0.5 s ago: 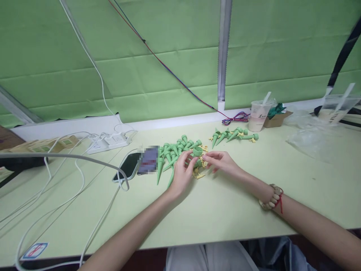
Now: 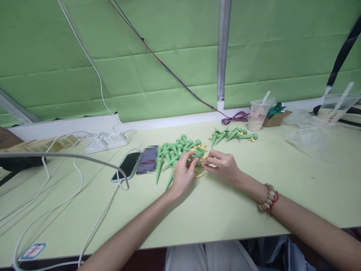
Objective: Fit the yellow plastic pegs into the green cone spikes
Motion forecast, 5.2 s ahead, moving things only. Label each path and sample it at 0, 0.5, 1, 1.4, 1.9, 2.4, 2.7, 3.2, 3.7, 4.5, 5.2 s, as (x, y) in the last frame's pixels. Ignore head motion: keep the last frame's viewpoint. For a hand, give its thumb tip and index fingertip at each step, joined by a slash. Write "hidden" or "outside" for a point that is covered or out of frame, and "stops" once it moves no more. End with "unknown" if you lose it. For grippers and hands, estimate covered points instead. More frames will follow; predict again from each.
green cone spike: (198, 154) (197, 153) (198, 155) (190, 157) (192, 156) (193, 158) (191, 158) (192, 158) (192, 158) (193, 158) hidden
yellow plastic peg: (204, 161) (204, 160) (205, 161) (212, 157) (217, 163) (223, 168) (223, 168) (223, 168) (223, 168) hidden hidden
green cone spike: hidden hidden hidden hidden hidden hidden (241, 135) (242, 137) (241, 137) (219, 130) (188, 156)
left hand: (198, 159)/(197, 155) (196, 159)/(194, 155) (198, 159)/(198, 156) (191, 154)/(190, 153) (192, 159)/(192, 154) (191, 161)/(193, 157) (188, 159)/(191, 157) (191, 162)/(196, 162) (190, 162)/(196, 163) (193, 159)/(194, 154) (189, 153)/(186, 160)
right hand: (206, 161)/(207, 168) (200, 161)/(203, 162) (207, 161)/(210, 164) (211, 153)/(214, 159) (211, 156)/(206, 152) (230, 145)/(234, 135) (233, 145)/(235, 139) (231, 147)/(239, 140) (231, 148)/(238, 141) (217, 145)/(215, 134) (201, 168)/(191, 164)

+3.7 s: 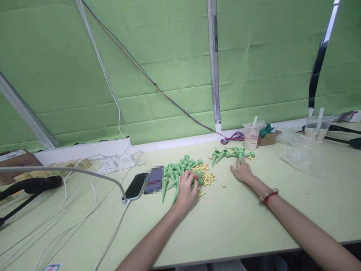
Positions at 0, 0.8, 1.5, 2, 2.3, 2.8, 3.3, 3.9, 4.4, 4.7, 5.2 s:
green cone spike: (240, 155) (218, 150) (192, 173) (195, 173) (197, 172) (197, 171) (200, 173) (195, 172) (195, 178) (196, 172) (195, 171)
left hand: (194, 179)/(200, 180) (197, 177)/(198, 172) (193, 171)/(191, 177) unknown
right hand: (232, 165)/(238, 159) (217, 164)/(215, 153) (204, 185)/(195, 180) (205, 178)/(199, 172) (205, 178)/(202, 175) (205, 174)/(205, 172) (205, 175)/(206, 175) (203, 181)/(204, 185) (203, 173)/(202, 174) (201, 178)/(202, 177) (202, 176)/(200, 174)

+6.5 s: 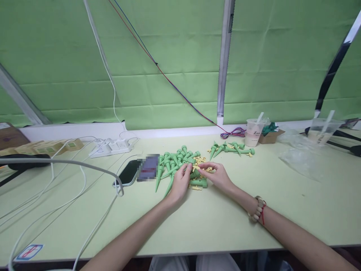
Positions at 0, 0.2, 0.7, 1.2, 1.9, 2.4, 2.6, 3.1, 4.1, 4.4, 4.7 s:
green cone spike: (194, 171) (194, 173) (195, 173) (193, 163) (195, 164) (198, 167) (199, 167) (193, 163) (199, 164) (193, 163) (196, 164)
yellow plastic peg: (197, 168) (197, 169) (197, 168) (197, 169) (201, 167) (200, 172) (201, 173) (200, 168) (204, 172) (199, 169) (200, 171)
right hand: (199, 170)/(198, 167) (200, 168)/(197, 166) (200, 169)/(198, 167) (198, 172)/(198, 169) (200, 169)/(199, 167) (196, 175)/(206, 175) (199, 174)/(206, 177) (198, 170)/(199, 170) (203, 171)/(208, 175) (199, 170)/(199, 168) (199, 173)/(204, 172)

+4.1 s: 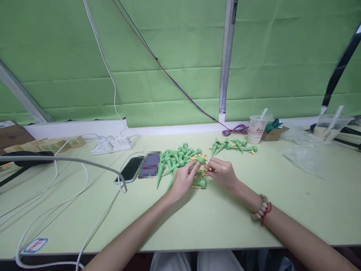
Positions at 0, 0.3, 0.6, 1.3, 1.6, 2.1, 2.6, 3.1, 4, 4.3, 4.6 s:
left hand: (199, 165)/(199, 169) (193, 164)/(195, 165) (195, 166)/(197, 164) (193, 165)/(196, 165) (197, 166)/(197, 171) (194, 165)/(195, 169) (198, 168)/(198, 169) (195, 166)/(196, 165) stops
right hand: (204, 168)/(209, 172) (200, 167)/(199, 165) (199, 170)/(204, 170) (197, 171)/(198, 172) (202, 171)/(208, 175) (199, 166)/(199, 166) (202, 171)/(204, 178) (197, 171)/(198, 174) (200, 166)/(196, 168) (200, 168)/(202, 170) (200, 168)/(200, 166)

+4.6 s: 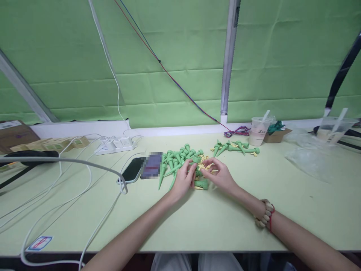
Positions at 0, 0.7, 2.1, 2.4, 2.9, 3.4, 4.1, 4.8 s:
right hand: (202, 169)/(202, 167) (203, 170)/(208, 170) (200, 168)/(201, 176) (200, 171)/(209, 174) (202, 172)/(208, 174) (203, 165)/(201, 166) (202, 169)/(201, 168) (200, 172)/(201, 172)

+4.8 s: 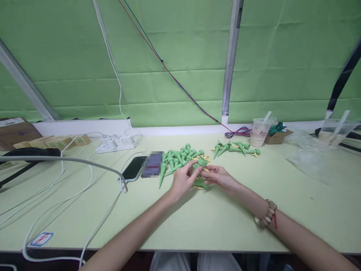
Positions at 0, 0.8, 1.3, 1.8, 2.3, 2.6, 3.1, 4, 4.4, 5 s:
green cone spike: (201, 163) (199, 161) (198, 160) (202, 162) (192, 170) (192, 170) hidden hidden hidden hidden
yellow plastic peg: (205, 169) (203, 167) (203, 166) (208, 169) (209, 163) (210, 164) (206, 168) (210, 159) hidden hidden
left hand: (200, 168)/(199, 164) (199, 166)/(197, 165) (198, 166)/(198, 164) (200, 166)/(200, 169) (186, 158)/(184, 154) (190, 163)/(188, 153) (202, 167)/(204, 166) (198, 162)/(196, 157) (193, 160)/(193, 159) (190, 163)/(190, 161)
right hand: (201, 171)/(202, 172) (203, 167)/(201, 171) (203, 165)/(200, 169) (205, 171)/(206, 174) (207, 164)/(206, 166) (206, 164)/(204, 165) (203, 169)/(200, 158) (210, 161)/(208, 158) (221, 159)/(224, 148) (246, 157)/(247, 155)

